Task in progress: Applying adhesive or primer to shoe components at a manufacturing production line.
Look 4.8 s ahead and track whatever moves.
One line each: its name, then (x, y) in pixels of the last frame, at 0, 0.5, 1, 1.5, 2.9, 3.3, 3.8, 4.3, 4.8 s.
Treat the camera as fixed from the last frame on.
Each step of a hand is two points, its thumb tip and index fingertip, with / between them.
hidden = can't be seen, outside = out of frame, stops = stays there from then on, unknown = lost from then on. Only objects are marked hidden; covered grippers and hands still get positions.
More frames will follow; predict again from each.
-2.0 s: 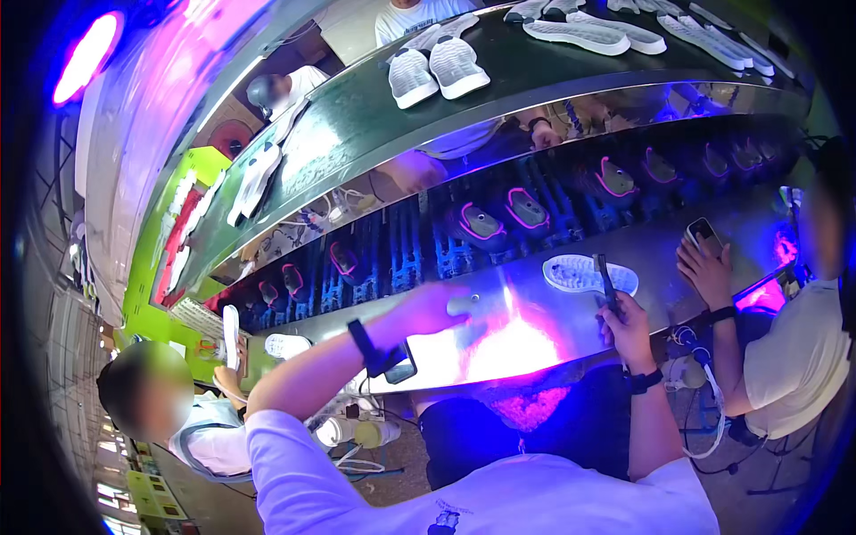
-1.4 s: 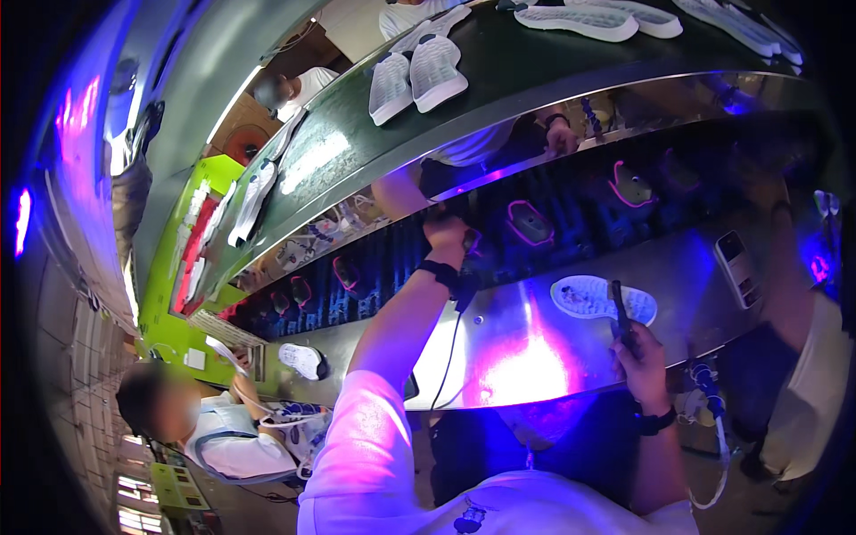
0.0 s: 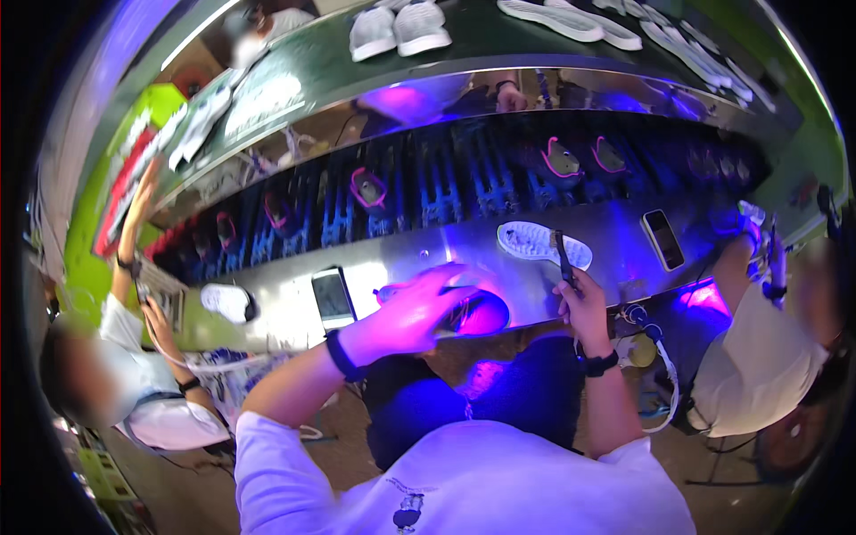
black-handled glue brush: (564, 261) (587, 297) (489, 306) (497, 326) (552, 373) (524, 340) (540, 359) (572, 353) (570, 288)
dark shoe upper with pink laces: (452, 310) (424, 289) (434, 349) (444, 352) (466, 327) (460, 337) (459, 335) (480, 313) (480, 277)
left hand: (448, 334)/(477, 289) (462, 318)/(448, 251) (459, 396)/(442, 361) (446, 398)/(454, 374) (510, 358)/(486, 306) (501, 379)/(470, 334) (501, 375)/(474, 327) (527, 335)/(496, 280) (519, 296)/(482, 240)
right hand: (560, 288)/(561, 271) (583, 327)/(585, 299) (497, 319)/(494, 302) (503, 342)/(505, 325) (549, 390)/(546, 371) (536, 356)/(531, 338) (544, 379)/(540, 358) (566, 377)/(572, 352) (574, 309)/(570, 282)

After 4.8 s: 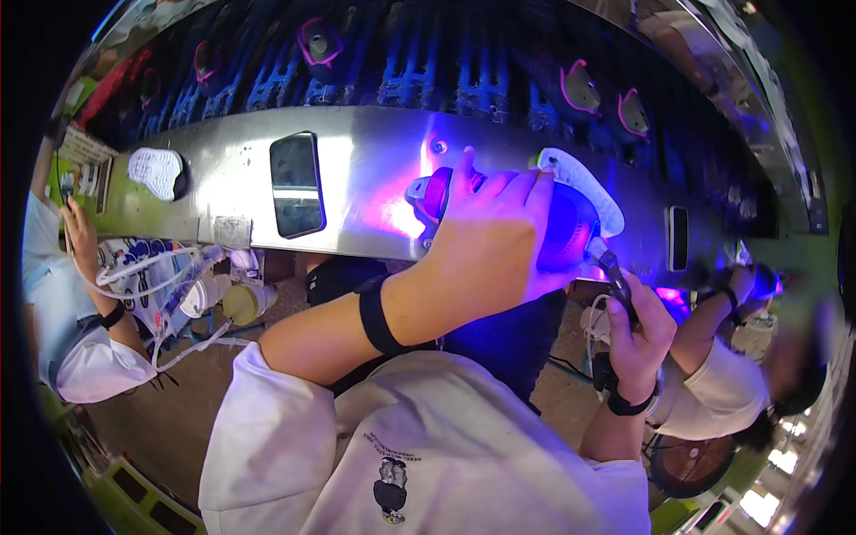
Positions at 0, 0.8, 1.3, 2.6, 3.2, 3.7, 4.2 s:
black-handled glue brush: (614, 274) (623, 255) (600, 290) (586, 347) (625, 315) (602, 325) (591, 272)
dark shoe upper with pink laces: (515, 218) (540, 285) (536, 308) (476, 298) (517, 310) (528, 307) (490, 278)
left hand: (561, 267)/(540, 171) (504, 347)/(530, 232) (531, 347)/(534, 266) (467, 271)/(460, 245) (471, 279)/(522, 315) (473, 287)/(535, 326) (479, 303)/(472, 209)
right hand: (607, 300)/(619, 270) (619, 295)/(627, 255) (598, 319)/(606, 290) (584, 374)/(586, 344) (627, 337)/(638, 307) (593, 337)/(598, 314) (589, 303)/(597, 269)

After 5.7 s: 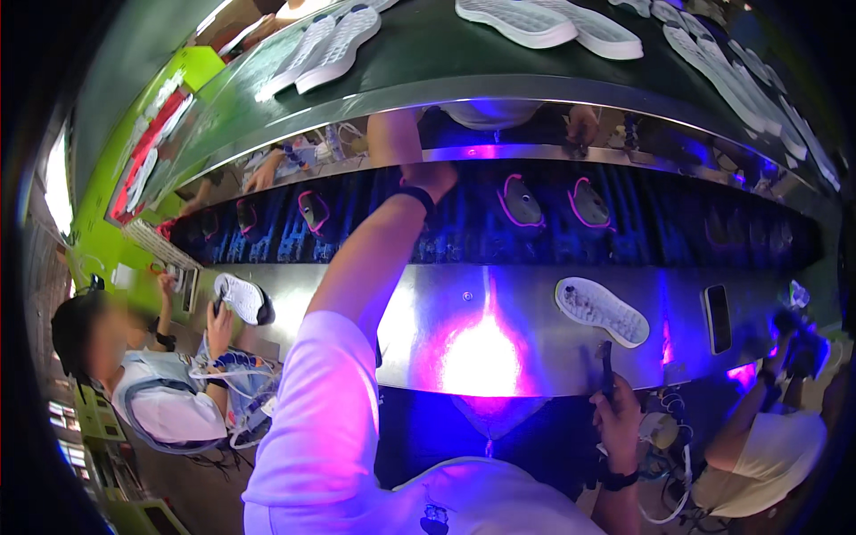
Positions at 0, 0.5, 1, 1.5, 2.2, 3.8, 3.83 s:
black-handled glue brush: (606, 372) (601, 386) (614, 374) (612, 385) (649, 415) (533, 413) (535, 420)
dark shoe upper with pink laces: (431, 194) (463, 178) (464, 191) stops
dark shoe upper with pink laces: (520, 202) (520, 202) (609, 218) (526, 266) (468, 375) (463, 421) (462, 421)
left hand: (461, 157)/(446, 132) (474, 162)/(458, 151) (566, 195)/(535, 147) (493, 242)/(500, 229) (535, 369)/(531, 332) (471, 464)/(481, 445) (471, 464)/(482, 445)
right hand: (598, 397)/(607, 373) (592, 409)/(601, 387) (603, 396)/(614, 375) (603, 405)/(619, 381) (632, 440)/(652, 407) (539, 432)/(538, 407) (540, 440)/(538, 415)

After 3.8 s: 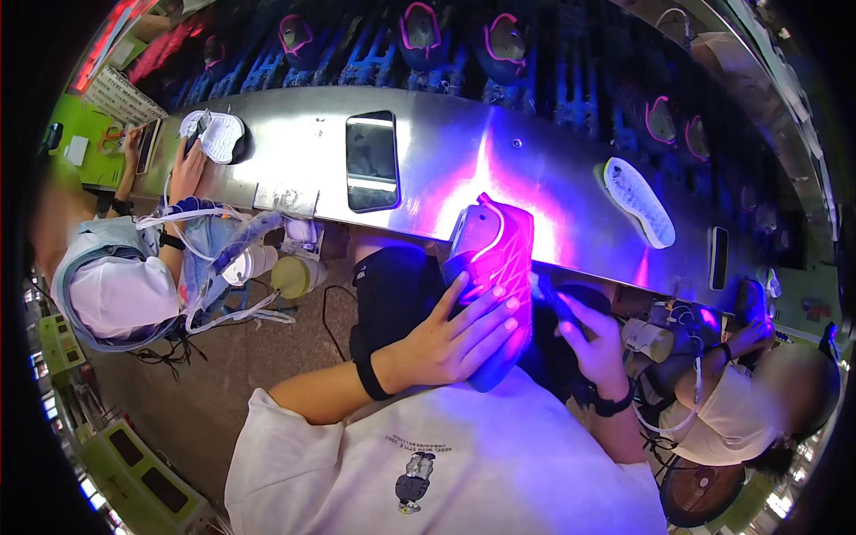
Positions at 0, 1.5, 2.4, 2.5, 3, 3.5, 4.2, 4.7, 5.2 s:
black-handled glue brush: (556, 301) (580, 316) (621, 344) (633, 346) (665, 277) (655, 234) (643, 272) (615, 287) (618, 290)
dark shoe upper with pink laces: (491, 288) (491, 275) (536, 260) (542, 258) (567, 219) (542, 222) (548, 272) (541, 275) (540, 277)
left hand: (487, 348)/(507, 322) (530, 344)/(546, 292) (595, 310)/(603, 248) (601, 307)/(608, 240) (610, 266)/(607, 168) (542, 279)/(559, 167) (576, 347)/(582, 251) (592, 266)/(583, 250) (589, 261)/(577, 236)
right hand: (560, 326)/(560, 296) (584, 341)/(584, 309) (606, 371)/(619, 342) (618, 367)/(636, 338) (651, 295)/(666, 263) (649, 265)/(654, 229) (645, 307)/(651, 270) (615, 314)/(622, 283) (619, 319)/(623, 284)

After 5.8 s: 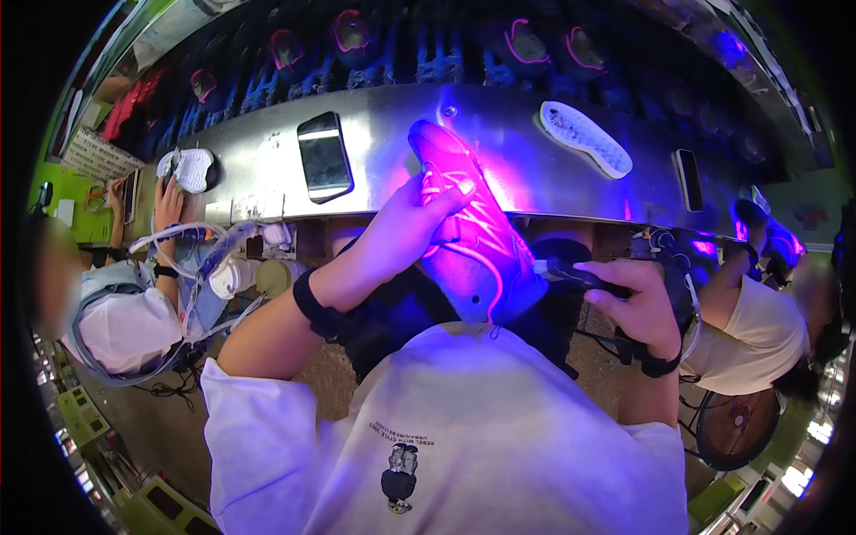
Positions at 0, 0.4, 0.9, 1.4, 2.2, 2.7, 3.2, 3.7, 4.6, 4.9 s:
black-handled glue brush: (575, 276) (596, 255) (610, 258) (598, 240) (578, 208) (586, 205) (595, 168) (576, 166) (601, 196) (600, 191)
dark shoe upper with pink laces: (473, 225) (482, 215) (506, 199) (479, 216) (479, 231) (499, 225) (514, 189) (501, 188) (362, 47) (426, 34)
left hand: (468, 184)/(465, 178) (479, 173)/(479, 171) (519, 158)/(503, 150) (448, 165)/(464, 182) (438, 215)/(485, 244) (472, 218)/(529, 252) (517, 158)/(525, 148) (523, 196)/(512, 130) (371, 7)/(362, 1) (457, 8)/outside
right hand: (589, 298)/(580, 265) (603, 280)/(601, 245) (622, 280)/(616, 247) (611, 266)/(604, 230) (598, 234)/(587, 187) (586, 229)/(586, 190) (602, 194)/(600, 161) (595, 207)/(592, 158) (600, 228)/(610, 199) (597, 218)/(604, 189)

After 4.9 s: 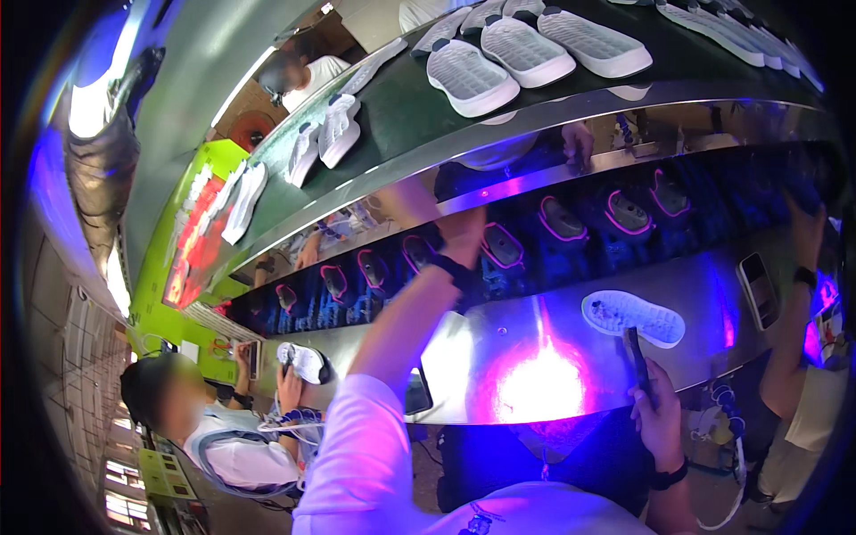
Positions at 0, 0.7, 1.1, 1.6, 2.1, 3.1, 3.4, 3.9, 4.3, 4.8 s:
black-handled glue brush: (639, 364) (652, 363) (660, 384) (665, 378) (680, 409) (593, 412) (604, 439) (608, 445) (622, 457) (627, 455)
dark shoe upper with pink laces: (500, 245) (500, 245) (528, 256) (537, 415) (507, 410) (520, 446) (521, 444) (520, 450) (531, 458) (543, 460)
left hand: (472, 203)/(444, 191) (516, 203)/(470, 177) (506, 239)/(507, 228) (547, 421)/(572, 382) (554, 424)/(543, 361) (533, 490)/(541, 469) (533, 489)/(542, 469) (535, 490)/(546, 466) (558, 487)/(564, 452) (571, 484)/(571, 448)
right hand: (637, 394)/(644, 360) (645, 395)/(658, 362) (644, 410)/(652, 389) (654, 406)/(663, 382) (671, 440)/(673, 418) (598, 430)/(601, 414) (607, 458)/(610, 442) (613, 460)/(614, 442) (623, 478)/(622, 463) (627, 472)/(624, 457)

